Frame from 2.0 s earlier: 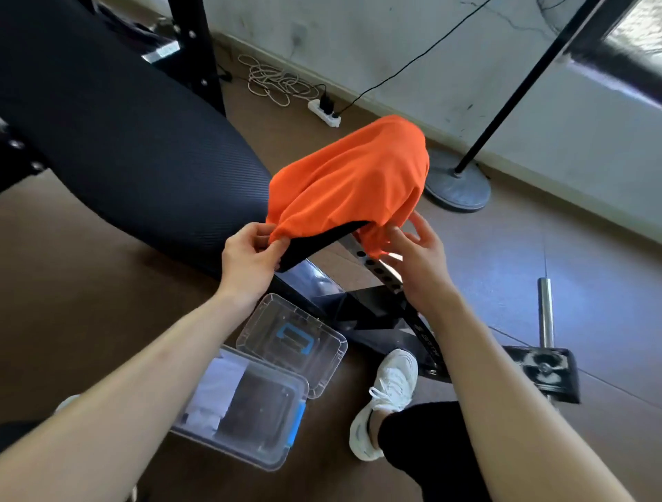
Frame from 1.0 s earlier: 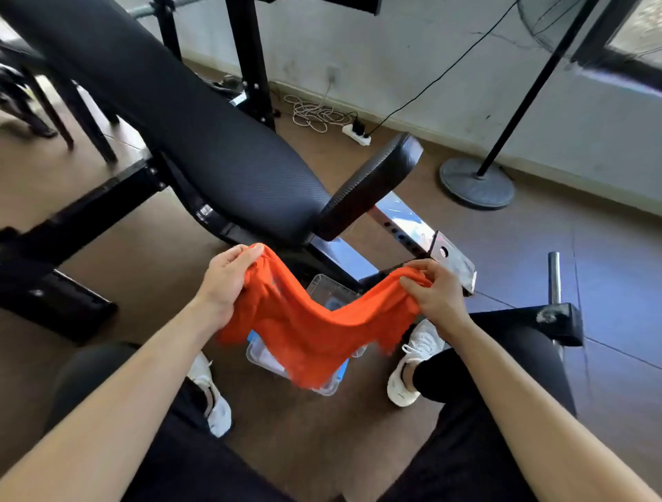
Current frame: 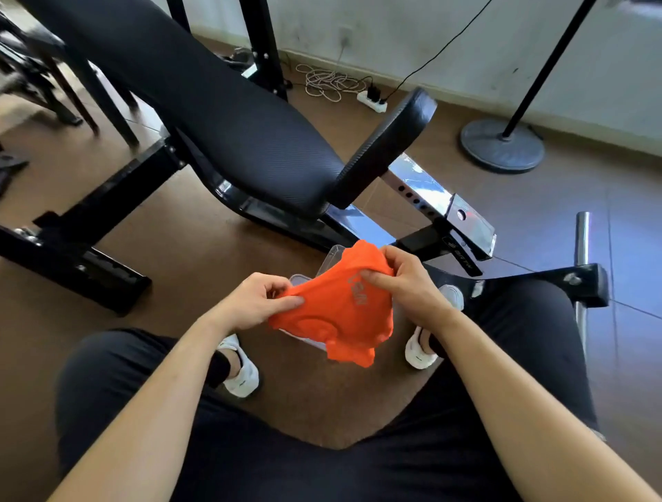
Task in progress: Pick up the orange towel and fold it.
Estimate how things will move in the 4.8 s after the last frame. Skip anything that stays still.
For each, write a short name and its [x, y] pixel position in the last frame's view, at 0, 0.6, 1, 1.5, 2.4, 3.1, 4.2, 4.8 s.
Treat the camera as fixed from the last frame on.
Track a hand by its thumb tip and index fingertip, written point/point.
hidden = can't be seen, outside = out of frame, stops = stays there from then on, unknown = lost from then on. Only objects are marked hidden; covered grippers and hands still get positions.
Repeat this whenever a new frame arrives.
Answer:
orange cloth towel: [343, 305] [332, 313] [335, 316] [380, 286] [378, 232] [343, 195] [369, 231] [387, 211]
left hand: [304, 300]/[295, 307] [307, 266]/[307, 268] [325, 297]/[325, 279] [309, 296]/[298, 306] [280, 114]/[273, 119] [249, 29]/[236, 65] [344, 8]/[380, 90] [355, 139]/[357, 144]
right hand: [360, 273]/[369, 274] [360, 281]/[370, 248] [335, 269]/[337, 272] [441, 217]/[438, 222] [519, 82]/[525, 90] [464, 47]/[470, 58] [381, 87]/[380, 84] [433, 85]/[425, 82]

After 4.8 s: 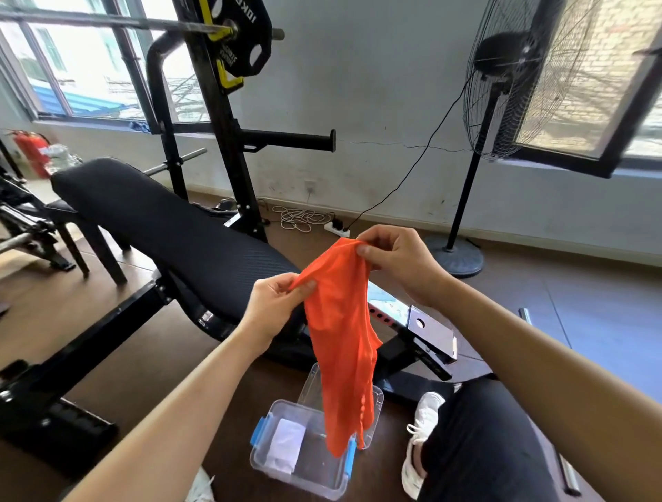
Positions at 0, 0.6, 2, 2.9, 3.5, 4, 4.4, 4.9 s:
orange cloth towel: [343, 336] [328, 347] [304, 339] [312, 339] [339, 316] [344, 314] [339, 296] [311, 344]
left hand: [314, 286]/[316, 289] [295, 242]/[297, 253] [309, 248]/[303, 237] [317, 317]/[297, 269] [316, 369]/[319, 365] [345, 359]/[331, 332] [316, 335]/[314, 344] [269, 325]/[287, 314]
right hand: [359, 252]/[354, 250] [386, 269]/[351, 271] [324, 238]/[318, 211] [311, 233]/[310, 234] [350, 205]/[347, 206] [352, 210]/[343, 214] [375, 204]/[368, 204] [395, 390]/[390, 391]

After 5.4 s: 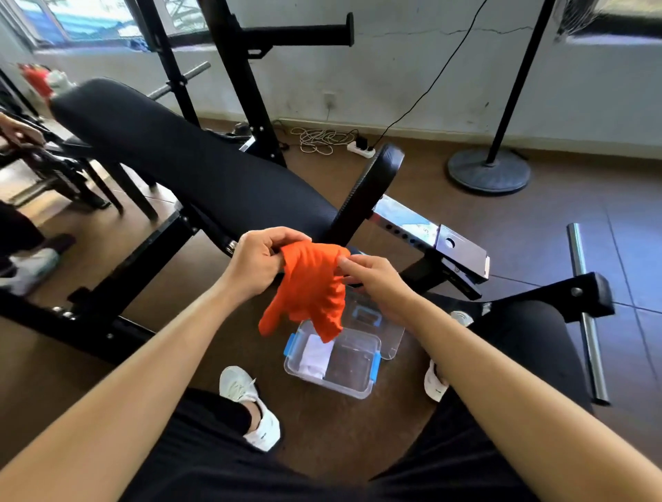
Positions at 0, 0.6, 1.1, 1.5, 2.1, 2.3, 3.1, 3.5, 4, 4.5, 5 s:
orange cloth towel: [310, 287] [328, 319] [333, 337] [323, 355] [330, 351] [334, 343] [373, 275] [372, 281] [354, 300] [337, 319] [322, 326]
left hand: [289, 258]/[311, 240] [294, 286]/[301, 281] [316, 312]/[322, 305] [320, 331]/[325, 309] [317, 326]/[317, 303] [326, 325]/[316, 290] [354, 343]/[344, 337] [340, 337]/[333, 328] [298, 307]/[293, 309] [314, 311]/[313, 310] [330, 307]/[321, 306]
right hand: [338, 261]/[333, 271] [332, 283]/[334, 276] [341, 319]/[344, 301] [344, 340]/[335, 305] [333, 327]/[325, 315] [340, 317]/[333, 309] [406, 203]/[406, 197] [423, 214]/[427, 211] [426, 261]/[431, 262] [366, 294]/[368, 279] [322, 354]/[318, 311]

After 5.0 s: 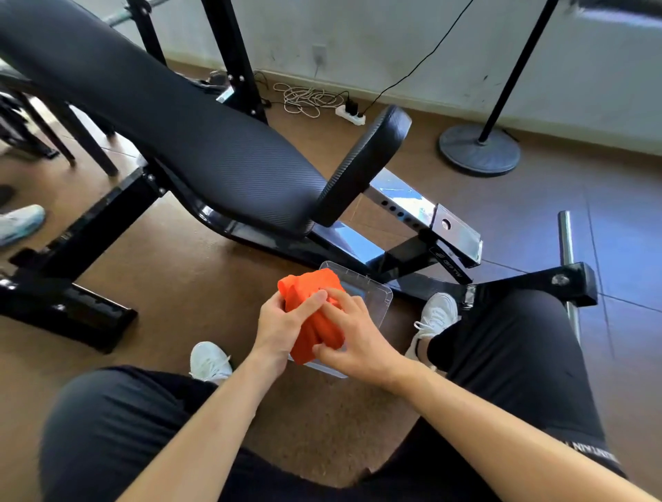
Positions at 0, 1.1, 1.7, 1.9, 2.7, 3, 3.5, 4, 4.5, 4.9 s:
orange cloth towel: [313, 314] [326, 312] [317, 317] [334, 297] [325, 331] [329, 331] [333, 322] [311, 296] [308, 316] [311, 333]
left hand: [324, 292]/[311, 289] [310, 320]/[318, 313] [307, 290]/[302, 276] [324, 312]/[315, 289] [332, 338]/[325, 299] [334, 332]/[322, 292] [328, 322]/[318, 289] [305, 292]/[296, 287] [313, 326]/[298, 309] [315, 340]/[298, 332]
right hand: [313, 345]/[309, 296] [328, 333]/[334, 306] [324, 312]/[341, 314] [340, 292]/[357, 289] [324, 333]/[318, 271] [333, 301]/[330, 285] [344, 292]/[345, 277] [321, 294]/[314, 273] [320, 317]/[312, 305] [324, 339]/[313, 329]

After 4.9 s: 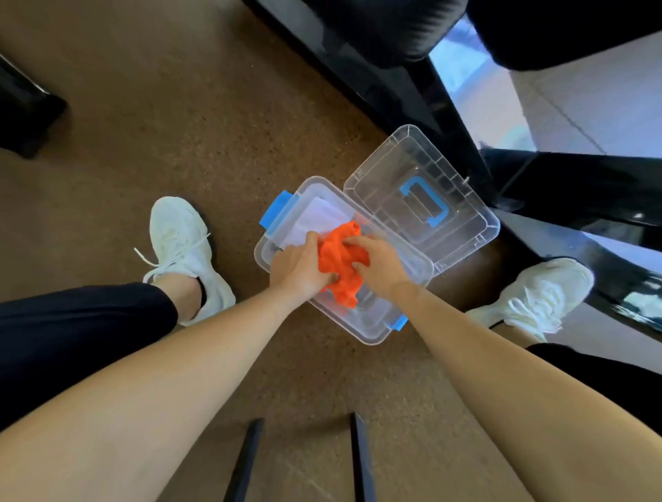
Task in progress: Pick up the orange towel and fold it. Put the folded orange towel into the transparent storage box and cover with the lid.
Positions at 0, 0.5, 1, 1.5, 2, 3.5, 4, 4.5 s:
clear box lid with blue handle: [422, 200] [422, 200] [422, 200] [422, 200] [418, 200] [360, 253] [353, 256] [352, 255]
left hand: [344, 273]/[321, 244] [322, 271]/[320, 244] [323, 274]/[328, 252] [321, 268]/[319, 253] [283, 233]/[278, 207] [288, 239]/[282, 229] [281, 243]/[276, 225] [289, 240]/[274, 212]
right hand: [358, 270]/[345, 246] [358, 272]/[358, 244] [343, 267]/[363, 242] [350, 275]/[358, 252] [477, 234]/[490, 224] [425, 348]/[406, 322] [416, 306]/[425, 292] [409, 301]/[436, 284]

